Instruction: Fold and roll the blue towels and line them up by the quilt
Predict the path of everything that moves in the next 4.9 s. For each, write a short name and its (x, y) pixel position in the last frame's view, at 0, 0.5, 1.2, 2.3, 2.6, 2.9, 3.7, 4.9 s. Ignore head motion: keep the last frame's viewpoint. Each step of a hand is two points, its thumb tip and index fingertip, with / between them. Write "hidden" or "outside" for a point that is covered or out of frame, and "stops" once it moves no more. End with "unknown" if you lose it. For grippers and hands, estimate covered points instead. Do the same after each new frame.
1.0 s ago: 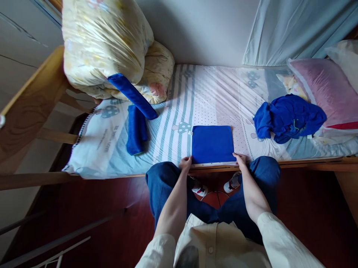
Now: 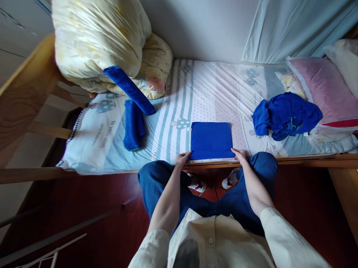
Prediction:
left hand: (192, 150)/(189, 155) (197, 160)/(198, 152) (191, 157)/(197, 153) (190, 151)/(190, 152) (191, 152)/(191, 153) (190, 151)/(191, 152) (190, 152)/(191, 153) (192, 155)/(198, 149)
right hand: (230, 148)/(231, 151) (227, 155)/(225, 149) (231, 155)/(224, 148) (229, 148)/(232, 151) (228, 148)/(231, 151) (229, 147)/(231, 151) (231, 148)/(231, 149) (230, 151)/(224, 146)

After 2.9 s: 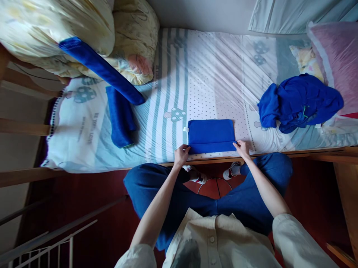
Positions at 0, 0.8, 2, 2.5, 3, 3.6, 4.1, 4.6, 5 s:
left hand: (189, 146)/(189, 146) (189, 147)/(189, 147) (190, 150)/(197, 144) (189, 143)/(189, 140) (188, 145)/(188, 144) (188, 146)/(188, 145) (197, 149)/(199, 144) (190, 153)/(200, 142) (188, 147)/(191, 139)
right hand: (231, 141)/(234, 145) (233, 142)/(233, 142) (232, 146)/(226, 141) (232, 138)/(232, 137) (230, 140)/(237, 146) (229, 142)/(234, 146) (224, 149)/(222, 145) (232, 148)/(223, 142) (231, 144)/(226, 138)

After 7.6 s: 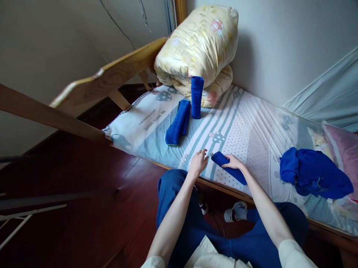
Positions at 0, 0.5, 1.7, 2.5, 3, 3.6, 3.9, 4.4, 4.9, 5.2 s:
blue towel with white tag: (229, 167) (213, 125) (195, 104) stops
long blue towel: (288, 165) (288, 165) (288, 165) (288, 165) (291, 166) (289, 174) (273, 205) (275, 227) (274, 241) (279, 245)
left hand: (207, 156)/(208, 151) (213, 142)/(209, 133) (195, 122)/(189, 113) (200, 126)/(195, 115) (208, 174)/(207, 172) (228, 222)/(227, 219) (248, 231)/(249, 218) (262, 228)/(260, 227) (296, 234)/(281, 226) (292, 230)/(279, 222)
right hand: (221, 166)/(221, 162) (208, 125)/(211, 122) (186, 97)/(193, 95) (241, 140)/(247, 134) (286, 178)/(290, 175) (287, 186)/(289, 177) (275, 219)/(277, 203) (297, 236)/(296, 217) (281, 246)/(283, 232) (296, 248)/(284, 235)

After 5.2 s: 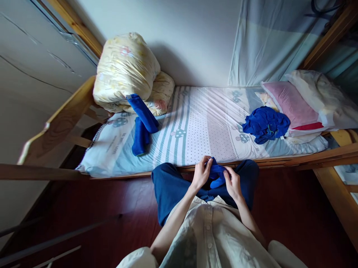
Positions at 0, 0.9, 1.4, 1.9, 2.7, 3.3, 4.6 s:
long blue towel: (216, 173) (208, 167) (230, 167) (210, 164) (206, 171) (194, 175) (193, 151)
left hand: (213, 159)/(213, 161) (187, 163)/(198, 157) (176, 150)/(180, 150) (175, 152)/(178, 152) (147, 170)/(153, 172) (103, 165)/(115, 163) (126, 142)/(128, 143)
right hand: (225, 170)/(220, 167) (235, 170)/(228, 169) (261, 172)/(257, 163) (266, 170)/(261, 167) (267, 167)/(265, 172) (267, 184)/(272, 188) (253, 137)/(255, 137)

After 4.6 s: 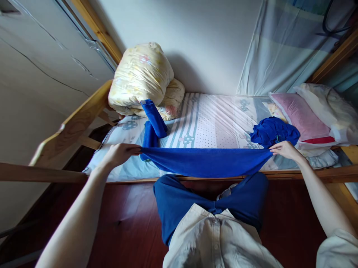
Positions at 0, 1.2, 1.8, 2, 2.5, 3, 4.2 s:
long blue towel: (206, 162) (204, 149) stops
left hand: (140, 148)/(142, 149) (162, 167)/(166, 167) (171, 161)/(175, 159) (189, 155)/(189, 149) (192, 157)/(192, 151) (192, 157)/(192, 151) (184, 157)/(188, 154)
right hand: (267, 150)/(268, 150) (245, 161)/(241, 161) (239, 161)/(237, 161) (213, 158)/(210, 154) (206, 155)/(203, 148) (237, 154)/(236, 149) (201, 158)/(202, 150)

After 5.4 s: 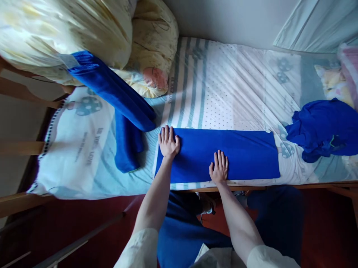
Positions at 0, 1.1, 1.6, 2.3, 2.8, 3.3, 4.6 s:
long blue towel: (218, 155) (218, 155) (218, 155) (218, 155) (218, 155) (218, 155) (230, 169)
left hand: (177, 136)/(172, 126) (178, 137)/(172, 127) (178, 150)/(173, 140) (211, 188)/(217, 177) (232, 190)/(230, 182) (223, 182)/(222, 180) (224, 207)/(221, 206)
right hand: (213, 163)/(215, 151) (262, 139)/(267, 130) (263, 151)/(267, 142) (255, 186)/(252, 174) (243, 170)/(238, 164) (224, 135)/(218, 130) (243, 129)/(240, 128)

